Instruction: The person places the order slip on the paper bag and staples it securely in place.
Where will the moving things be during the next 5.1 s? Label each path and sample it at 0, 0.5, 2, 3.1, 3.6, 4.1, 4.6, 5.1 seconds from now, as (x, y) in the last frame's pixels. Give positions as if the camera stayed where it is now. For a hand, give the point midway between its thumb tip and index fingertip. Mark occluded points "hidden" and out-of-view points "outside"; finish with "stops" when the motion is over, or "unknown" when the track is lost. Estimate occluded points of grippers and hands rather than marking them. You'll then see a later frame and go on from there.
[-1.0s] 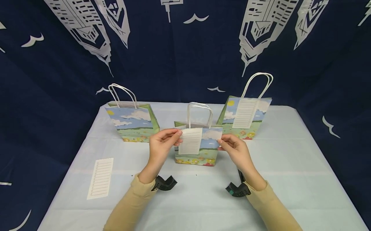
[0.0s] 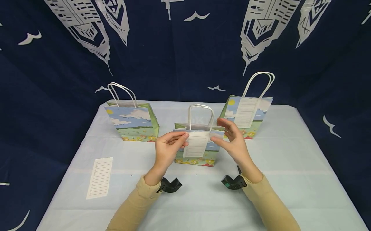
black stapler: (239, 171) (239, 171) (239, 171) (239, 171) (239, 171) (248, 180) stops
right hand: (220, 129) (213, 131) (214, 131) (237, 148) (250, 161) (246, 168) (246, 172) (246, 173)

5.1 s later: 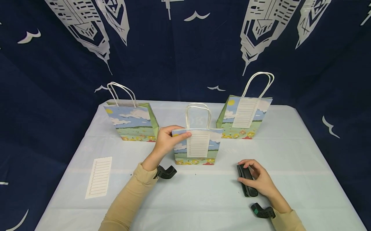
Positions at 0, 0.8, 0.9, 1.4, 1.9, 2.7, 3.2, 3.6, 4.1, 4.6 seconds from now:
black stapler: (248, 180) (240, 175) (238, 174) (233, 162) (233, 150) (212, 129) (207, 122) (203, 122) stops
right hand: (245, 173) (237, 163) (234, 162) (230, 151) (231, 139) (212, 121) (207, 114) (201, 116) (201, 117) (199, 114)

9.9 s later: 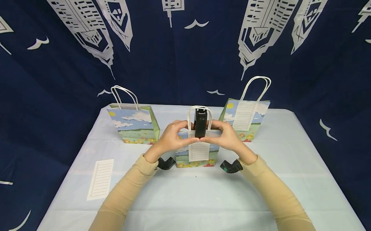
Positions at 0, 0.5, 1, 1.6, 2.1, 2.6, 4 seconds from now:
black stapler: (201, 123) (200, 123) (200, 122) (199, 125) (201, 129) (204, 131) (213, 128)
left hand: (201, 134) (201, 133) (201, 134) (200, 137) (201, 139) (202, 139) (193, 136)
right hand: (205, 133) (205, 133) (205, 133) (204, 135) (206, 137) (208, 137) (220, 130)

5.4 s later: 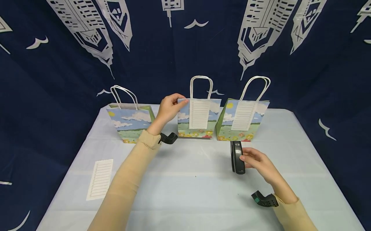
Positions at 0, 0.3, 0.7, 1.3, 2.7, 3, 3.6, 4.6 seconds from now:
black stapler: (238, 157) (241, 168) (241, 176) (242, 176) hidden (248, 170) stops
left hand: (191, 101) (191, 100) (190, 100) (188, 102) (151, 136) (133, 145) (103, 164) (104, 167)
right hand: (244, 153) (248, 162) (247, 172) (249, 172) (200, 132) (187, 127) (163, 125) (153, 120)

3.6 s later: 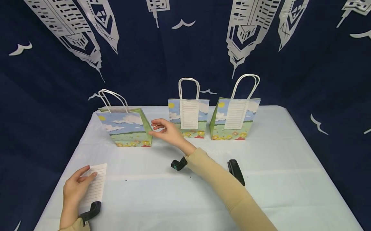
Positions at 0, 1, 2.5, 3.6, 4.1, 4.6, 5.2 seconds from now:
landscape-print paper bag: (125, 128) (125, 128) (143, 134) (175, 145) (184, 149) (186, 152) (189, 153)
white lined order slip: (95, 184) (95, 183) (134, 149) (176, 143) (182, 145) (185, 145) (188, 147)
left hand: (96, 169) (96, 172) (126, 139) (172, 133) (179, 135) (182, 135) (186, 138)
right hand: (155, 127) (145, 123) (164, 127) (198, 141) (206, 147) (209, 149) (212, 152)

